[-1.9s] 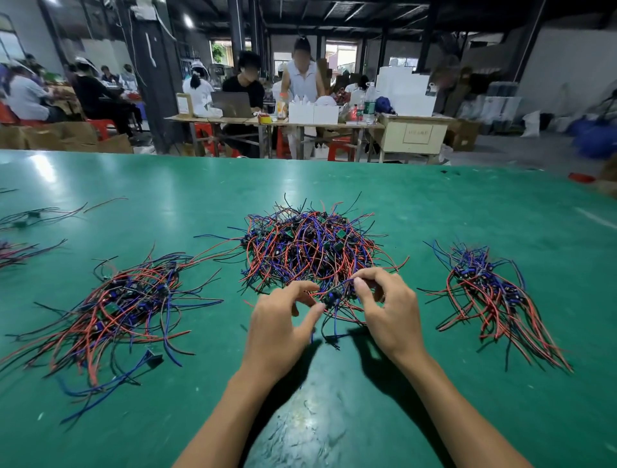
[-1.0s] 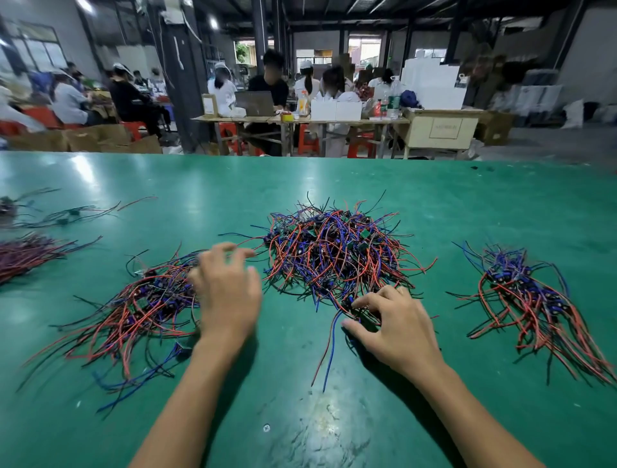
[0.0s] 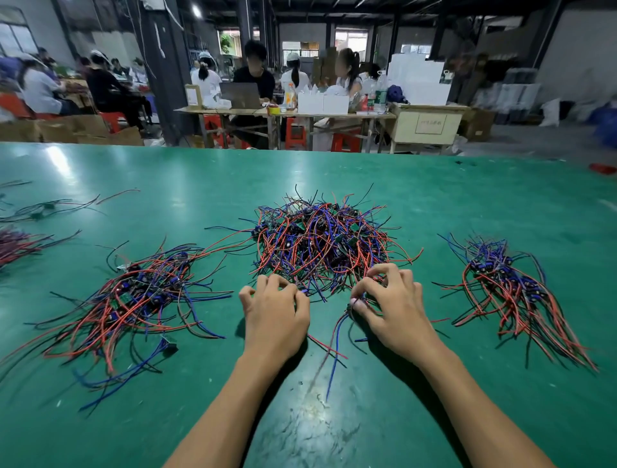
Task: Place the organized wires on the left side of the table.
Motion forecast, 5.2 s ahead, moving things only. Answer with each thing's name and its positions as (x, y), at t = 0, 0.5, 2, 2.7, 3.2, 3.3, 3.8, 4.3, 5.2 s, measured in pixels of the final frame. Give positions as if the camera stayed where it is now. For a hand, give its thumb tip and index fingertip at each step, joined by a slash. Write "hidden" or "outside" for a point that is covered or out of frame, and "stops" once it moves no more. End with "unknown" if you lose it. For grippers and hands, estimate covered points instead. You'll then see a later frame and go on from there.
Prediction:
small circuit board with colored wires: (352, 309) (351, 314) (340, 267) (360, 280) (339, 295) (325, 309) (329, 293) (322, 304) (340, 318)
left hand: (299, 286)/(300, 298) (339, 310)/(338, 310) (324, 278)/(323, 270) (306, 261)/(331, 277) (343, 298)/(348, 297) (338, 289)/(347, 297) (325, 285)/(337, 291) (336, 295)/(343, 312) (357, 310)/(360, 324)
right hand: (352, 300)/(354, 297) (393, 303)/(363, 299) (373, 255)/(359, 258) (370, 260)/(361, 267) (347, 274)/(335, 277) (346, 275)/(334, 278) (346, 280)/(332, 284) (343, 286)/(326, 291) (391, 276)/(381, 273)

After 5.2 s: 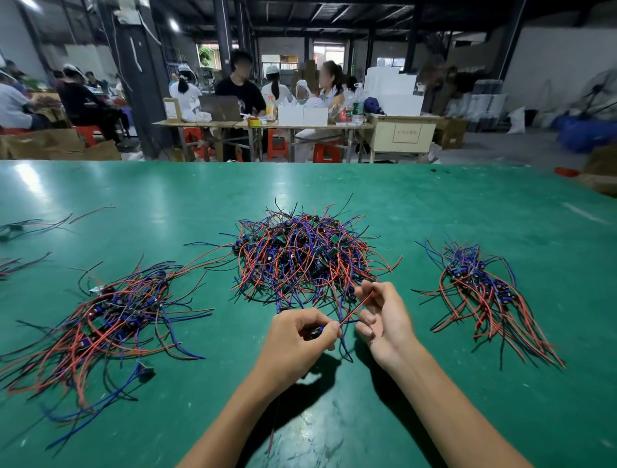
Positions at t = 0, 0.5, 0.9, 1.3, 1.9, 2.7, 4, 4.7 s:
small circuit board with colored wires: (320, 332) (298, 309) (304, 298) (311, 298) (357, 287) (318, 325) (324, 353) (334, 306)
left hand: (337, 323)/(341, 337) (301, 287)/(311, 289) (296, 289)/(303, 292) (299, 289)/(300, 294) (247, 279)/(262, 278) (317, 311)/(323, 310) (338, 335)/(341, 340) (312, 308)/(316, 316)
right hand: (370, 286)/(360, 284) (306, 317)/(307, 305) (318, 287)/(318, 298) (327, 287)/(317, 292) (358, 272)/(350, 273) (318, 297)/(326, 306) (365, 269)/(347, 273) (359, 277)/(352, 277)

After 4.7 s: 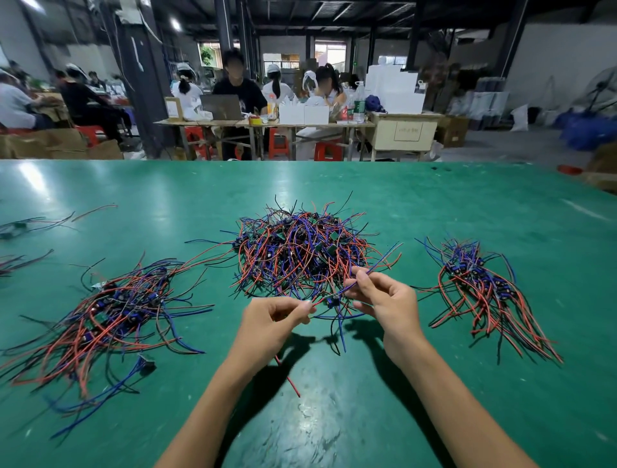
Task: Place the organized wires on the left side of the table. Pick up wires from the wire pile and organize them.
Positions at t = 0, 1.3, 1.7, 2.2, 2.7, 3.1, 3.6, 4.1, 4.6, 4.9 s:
small circuit board with colored wires: (333, 301) (362, 283) (457, 266) hidden hidden hidden hidden hidden hidden hidden
small circuit board with colored wires: hidden hidden hidden hidden (358, 291) (353, 290) (321, 274) (319, 283) (326, 285) (363, 271)
left hand: (311, 303)/(315, 311) (307, 300)/(310, 302) (309, 302)/(308, 309) (312, 307)/(310, 314) (318, 313)/(317, 319) (314, 310)/(314, 315) (315, 296)/(309, 260) (311, 291)/(310, 283) (303, 295)/(315, 279) (318, 302)/(321, 289)
right hand: (358, 273)/(351, 273) (378, 264)/(374, 259) (461, 230)/(459, 235) (363, 287)/(366, 285) (368, 285)/(371, 287) (392, 256)/(390, 261) (378, 266)/(366, 264) (380, 254)/(380, 251) (341, 273)/(329, 280) (376, 258)/(369, 256)

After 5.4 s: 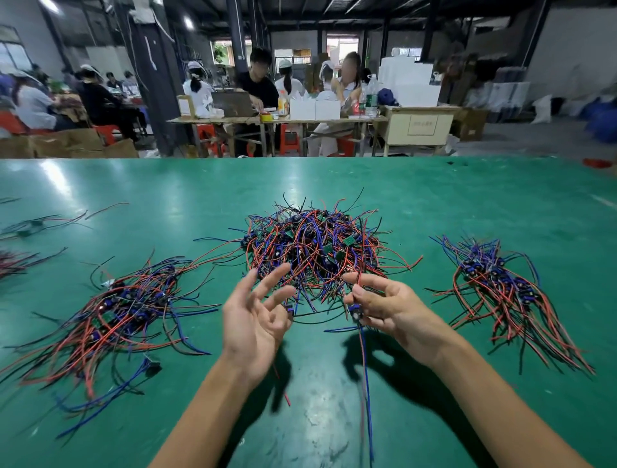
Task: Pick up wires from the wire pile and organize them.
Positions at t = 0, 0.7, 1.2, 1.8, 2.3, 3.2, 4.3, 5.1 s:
small circuit board with colored wires: (356, 311) (326, 329) (338, 351) (337, 352) (316, 295) (332, 328) (344, 360) (351, 303)
left hand: (260, 270)/(293, 270) (330, 309)/(342, 318) (347, 330)/(357, 339) (348, 327)/(362, 332) (310, 284)/(318, 288) (335, 307)/(338, 297) (359, 342)/(366, 357) (325, 314)/(331, 308)
right hand: (351, 288)/(341, 279) (333, 297)/(318, 296) (365, 282)/(348, 287) (382, 265)/(360, 267) (320, 298)/(324, 297) (336, 298)/(334, 308) (372, 285)/(364, 285) (373, 272)/(365, 274)

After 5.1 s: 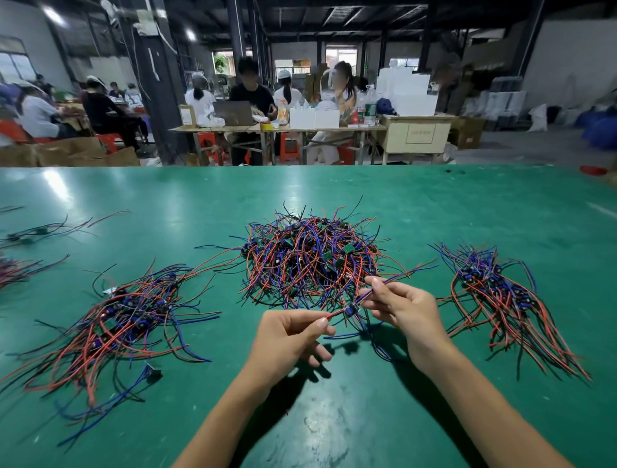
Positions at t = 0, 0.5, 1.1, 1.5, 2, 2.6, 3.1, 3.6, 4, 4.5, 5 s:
small circuit board with colored wires: (350, 311) (344, 286) (355, 300) (468, 274) hidden hidden hidden hidden hidden hidden hidden
small circuit board with colored wires: hidden hidden hidden hidden hidden (384, 262) (330, 283) (284, 282) (177, 280) hidden hidden
small circuit board with colored wires: (287, 318) (287, 318) (287, 318) (287, 318) (287, 318) (287, 318) (287, 318) (287, 318) (287, 318) (289, 325) (288, 302)
left hand: (325, 321)/(330, 315) (302, 309)/(311, 303) (325, 314)/(324, 302) (309, 305)/(320, 303) (313, 315)/(325, 313) (318, 316)/(327, 317) (330, 304)/(332, 282) (296, 288)/(297, 283) (189, 289)/(177, 266) (136, 277)/(176, 250) (293, 293)/(309, 309)
right hand: (372, 279)/(364, 281) (379, 278)/(367, 260) (368, 274)/(355, 274) (468, 230)/(458, 241) (459, 285)/(466, 258) (402, 259)/(400, 260) (351, 271)/(344, 270) (326, 287)/(312, 280) (322, 316)/(327, 312) (324, 305)/(326, 307) (306, 345)/(308, 349)

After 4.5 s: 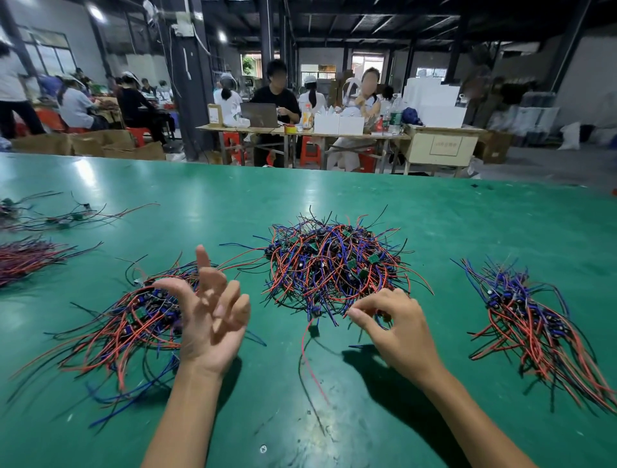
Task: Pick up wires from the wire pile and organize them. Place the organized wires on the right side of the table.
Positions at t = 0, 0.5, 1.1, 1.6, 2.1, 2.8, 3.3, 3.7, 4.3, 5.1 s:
small circuit board with colored wires: (313, 330) (316, 308) (344, 332) (338, 335) (338, 337) (350, 353) (326, 296) (351, 292) (345, 337) (346, 351)
left hand: (175, 271)/(212, 248) (321, 299)/(335, 317) (346, 345)/(355, 348) (345, 317)/(349, 329) (345, 327)/(355, 350) (359, 334)/(373, 355) (318, 295)/(325, 296) (336, 315)/(328, 296) (349, 324)/(359, 322) (352, 333)/(357, 350)
right hand: (349, 314)/(352, 316) (333, 353)/(334, 357) (345, 317)/(343, 319) (339, 311)/(333, 324) (347, 306)/(334, 311) (392, 283)/(376, 276) (339, 302)/(332, 304) (356, 290)/(357, 303) (348, 318)/(353, 322) (363, 302)/(343, 306)

